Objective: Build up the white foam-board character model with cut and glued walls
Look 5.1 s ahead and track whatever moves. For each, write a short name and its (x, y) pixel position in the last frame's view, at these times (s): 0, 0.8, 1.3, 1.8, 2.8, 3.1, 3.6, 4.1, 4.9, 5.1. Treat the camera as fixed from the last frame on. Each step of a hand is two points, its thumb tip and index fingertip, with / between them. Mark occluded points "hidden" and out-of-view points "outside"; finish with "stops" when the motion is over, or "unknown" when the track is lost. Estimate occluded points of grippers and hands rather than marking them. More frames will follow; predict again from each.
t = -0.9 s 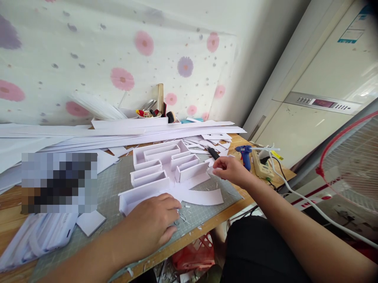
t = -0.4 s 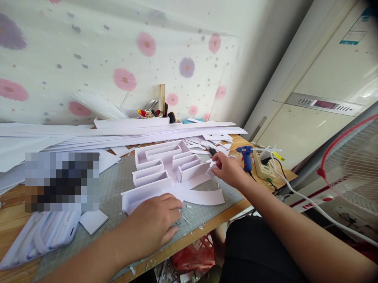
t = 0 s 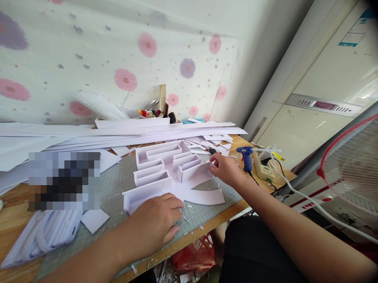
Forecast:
small white foam-board piece: (211, 167) (208, 179) (177, 179) (168, 165) (162, 157) (163, 157) (163, 158) (162, 157) (161, 157) (168, 162)
blue hot glue gun: (246, 153) (246, 153) (246, 154) (241, 157) (217, 175) (218, 175) (216, 177) (213, 183) (211, 188) (235, 174)
left hand: (176, 228)/(180, 228) (185, 203)/(195, 187) (176, 179)/(172, 182) (163, 162)/(160, 155) (156, 160)/(151, 166) (158, 162)/(153, 168) (157, 162)/(153, 168) (156, 163)/(152, 169) (156, 161)/(151, 168) (160, 166)/(155, 172)
right hand: (213, 168)/(211, 164) (213, 178)/(211, 171) (248, 159)/(248, 157) unknown

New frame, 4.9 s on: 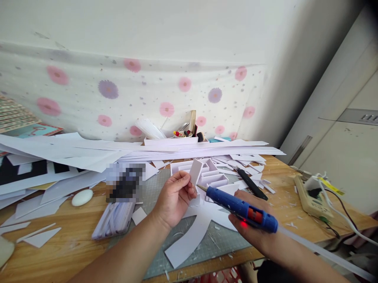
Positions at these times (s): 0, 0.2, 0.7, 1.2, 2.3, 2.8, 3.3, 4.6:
small white foam-board piece: (196, 172) (201, 177) (206, 193) (203, 191) (197, 179) (205, 182) (210, 187) (241, 200)
blue hot glue gun: (241, 208) (268, 198) (271, 202) (271, 206) (267, 216) (290, 174) (283, 175) (285, 178)
left hand: (192, 175)/(187, 180) (196, 180)/(191, 184) (199, 189)/(195, 193) (197, 187)/(193, 191) (191, 178)/(186, 182) (199, 182)/(193, 182) (202, 186)/(200, 184) (208, 191)/(208, 193)
right hand: (234, 214)/(242, 220) (246, 204)/(250, 209) (252, 211)/(257, 216) (253, 215)/(259, 221) (260, 222)/(264, 227) (277, 178)/(280, 181) (279, 177)/(284, 177) (247, 202)/(244, 200)

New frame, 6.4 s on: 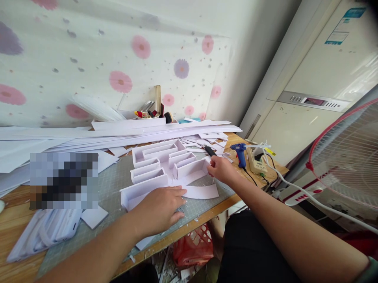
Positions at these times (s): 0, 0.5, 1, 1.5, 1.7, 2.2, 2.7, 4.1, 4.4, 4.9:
left hand: (181, 216)/(186, 208) (181, 214)/(186, 206) (178, 212)/(187, 205) (178, 212)/(186, 208) (181, 209)/(186, 206) (200, 158)/(202, 157) (201, 155)/(203, 156) (198, 158)/(201, 159) stops

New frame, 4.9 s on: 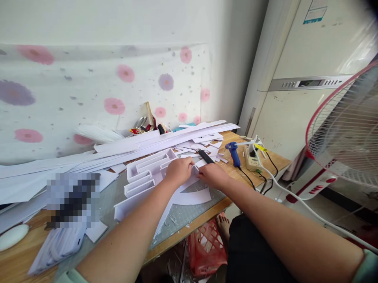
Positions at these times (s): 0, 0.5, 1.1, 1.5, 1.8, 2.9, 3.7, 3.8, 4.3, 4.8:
small white foam-board piece: (196, 169) (195, 177) (191, 185) stops
black utility knife: (206, 157) (206, 157) (205, 152) (207, 179) (209, 180) (208, 183) (212, 186) (210, 182) (208, 185) (208, 190)
white foam-board character model: (159, 177) (156, 182) stops
left hand: (189, 166)/(193, 166) (185, 172)/(190, 172) (177, 182)/(191, 183) stops
right hand: (198, 176)/(202, 178) (232, 157)/(235, 157) (210, 157)/(207, 150) (211, 182)/(209, 182) (214, 183)/(215, 182) (210, 185)/(217, 183) (214, 187)/(220, 185) (213, 185)/(219, 184) (209, 188)/(216, 186) (210, 193)/(216, 191)

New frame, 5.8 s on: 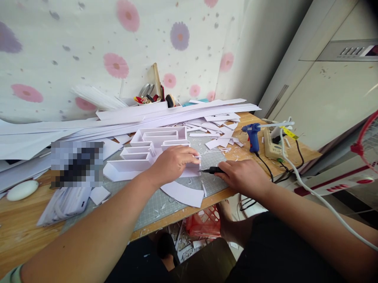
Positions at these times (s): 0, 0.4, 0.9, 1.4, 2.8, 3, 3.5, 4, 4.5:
small white foam-board piece: (200, 167) (200, 167) (200, 167) (200, 167) (202, 155) stops
black utility knife: (217, 171) (217, 172) (219, 174) (227, 170) hidden hidden (226, 159) stops
left hand: (187, 158)/(200, 165) (186, 158)/(200, 165) (184, 159)/(199, 164) (184, 163)/(191, 168) (121, 180)/(125, 167) (124, 180)/(125, 168) (124, 153)/(131, 154) (128, 163)/(132, 165) (132, 166)/(133, 171)
right hand: (218, 174)/(226, 173) (217, 175)/(225, 174) (219, 177)/(224, 174) (227, 173)/(226, 171) (202, 148)/(198, 152) (202, 144)/(199, 147) (179, 149)/(176, 151) (187, 143)/(188, 146) (205, 141)/(205, 144)

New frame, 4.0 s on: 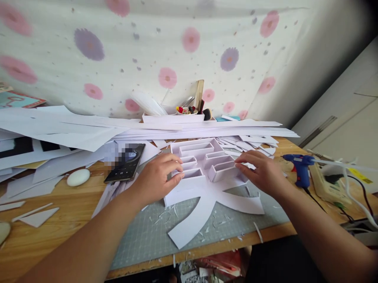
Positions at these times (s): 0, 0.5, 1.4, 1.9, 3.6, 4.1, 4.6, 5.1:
long white foam-board strip: hidden hidden hidden hidden (165, 204) (170, 203) (179, 208) (166, 203)
left hand: (182, 172)/(183, 175) (182, 175)/(181, 180) (125, 131)/(129, 129) (164, 133)/(163, 127) unknown
right hand: (239, 163)/(236, 165) (257, 163)/(254, 166) (251, 162)/(245, 156) (248, 166)/(243, 160) (250, 172)/(245, 173) (249, 174)/(247, 176) stops

